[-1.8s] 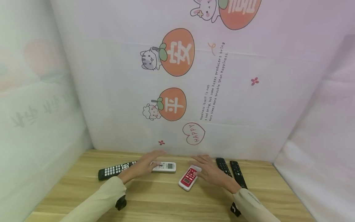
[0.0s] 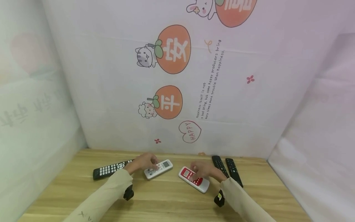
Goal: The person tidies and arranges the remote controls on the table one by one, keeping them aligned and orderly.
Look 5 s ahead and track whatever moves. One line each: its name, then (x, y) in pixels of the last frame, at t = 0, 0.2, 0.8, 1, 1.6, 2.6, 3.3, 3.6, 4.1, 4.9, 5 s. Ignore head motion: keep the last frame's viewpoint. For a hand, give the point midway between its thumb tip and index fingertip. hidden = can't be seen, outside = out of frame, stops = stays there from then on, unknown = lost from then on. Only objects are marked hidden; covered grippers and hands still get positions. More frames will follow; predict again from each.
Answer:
red and white remote control: (194, 179) (193, 177) (191, 178) (190, 178) (189, 186) (186, 204) (185, 209) (187, 210) (186, 210) (185, 204) (186, 203)
right hand: (194, 176) (194, 174) (197, 171) (197, 170) (196, 176) (193, 194) (192, 201) (192, 201) (192, 201) (190, 193) (190, 193)

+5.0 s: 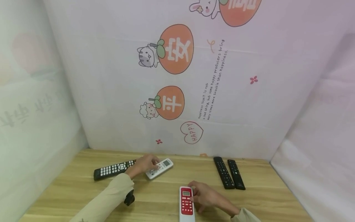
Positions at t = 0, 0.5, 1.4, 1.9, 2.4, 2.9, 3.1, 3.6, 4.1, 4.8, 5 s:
red and white remote control: (187, 205) (187, 202) (186, 198) stops
long black remote control: (224, 173) (224, 173) (224, 173) (224, 173) (224, 173) (221, 175) (218, 173) (213, 172) (209, 166) (203, 172) (201, 175)
right hand: (192, 194) (192, 191) (197, 182) (205, 169) (219, 160) (224, 171) (222, 171) (214, 174) (207, 160) stops

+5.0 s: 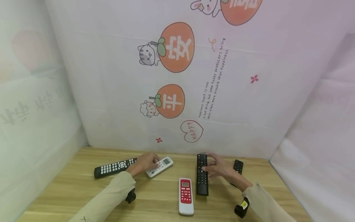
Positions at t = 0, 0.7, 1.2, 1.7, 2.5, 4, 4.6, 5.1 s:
long black remote control: (202, 175) (203, 186) (202, 195) (203, 199) stops
shorter black remote control: (236, 171) (236, 171) (236, 171) (236, 171) (236, 171) (236, 171) (236, 171) (238, 180)
right hand: (208, 161) (207, 171) (207, 181) (207, 186) (207, 185) (215, 167) (229, 161) (239, 168)

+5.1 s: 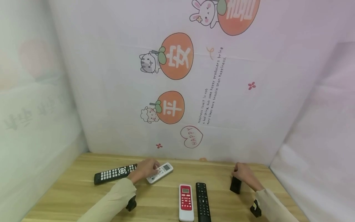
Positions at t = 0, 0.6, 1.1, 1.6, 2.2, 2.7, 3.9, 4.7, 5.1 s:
shorter black remote control: (236, 181) (236, 179) (233, 178) (232, 179) (230, 181) (225, 182) (220, 197) (219, 204) (219, 205)
right hand: (238, 173) (239, 170) (236, 173) (236, 171) (234, 174) (229, 171) (223, 184) (222, 191) (222, 192)

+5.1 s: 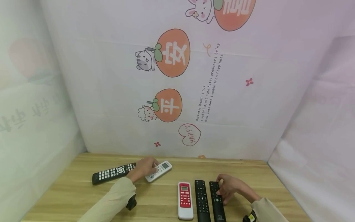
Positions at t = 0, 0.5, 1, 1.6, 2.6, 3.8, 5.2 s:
white remote control: (159, 171) (159, 171) (159, 171) (159, 171) (159, 171) (159, 174) (158, 180)
left hand: (161, 168) (161, 168) (161, 168) (161, 167) (162, 166) (161, 171) (159, 177)

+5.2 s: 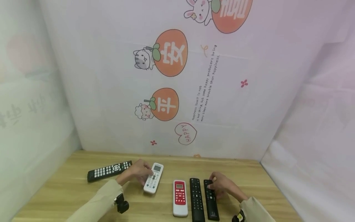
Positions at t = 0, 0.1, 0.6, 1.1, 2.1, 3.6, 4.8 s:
white remote control: (154, 178) (153, 179) (156, 184) (157, 186) (160, 191) stops
left hand: (155, 175) (155, 176) (157, 180) (159, 182) (160, 182) (159, 180) (141, 157)

